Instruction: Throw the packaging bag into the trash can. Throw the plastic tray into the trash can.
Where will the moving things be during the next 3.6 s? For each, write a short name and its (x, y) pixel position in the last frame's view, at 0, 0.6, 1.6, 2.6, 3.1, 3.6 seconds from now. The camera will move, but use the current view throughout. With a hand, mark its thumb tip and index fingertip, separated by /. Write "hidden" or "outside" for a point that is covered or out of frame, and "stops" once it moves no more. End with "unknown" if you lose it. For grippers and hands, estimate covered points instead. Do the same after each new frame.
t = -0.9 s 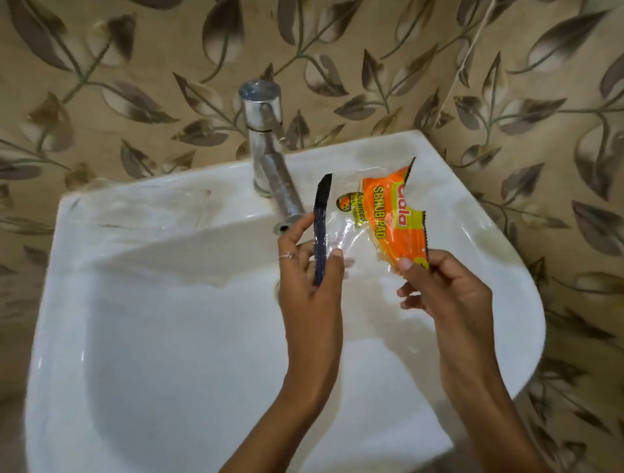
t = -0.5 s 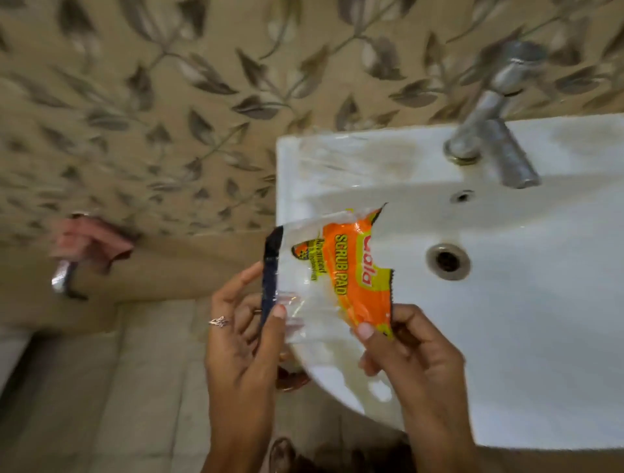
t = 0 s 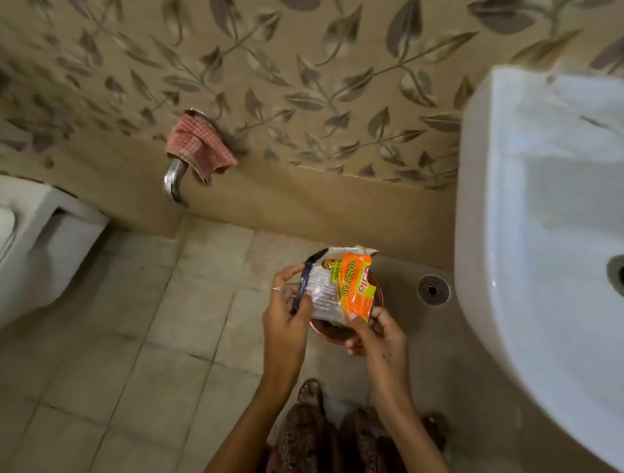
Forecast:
orange and clear scrub pad packaging bag: (338, 287) (342, 306) stops
clear plastic tray: (575, 119) hidden (567, 125) (354, 211) (344, 293) (339, 309)
left hand: (311, 289)/(308, 265) (326, 310)/(323, 305) (592, 117)/(608, 96) (296, 186)/(313, 176) (305, 284)/(307, 280) (318, 306)/(320, 305)
right hand: (348, 313)/(347, 311) (349, 310)/(352, 310) outside (409, 256)/(435, 245) (371, 310)/(373, 305) (357, 307)/(355, 306)

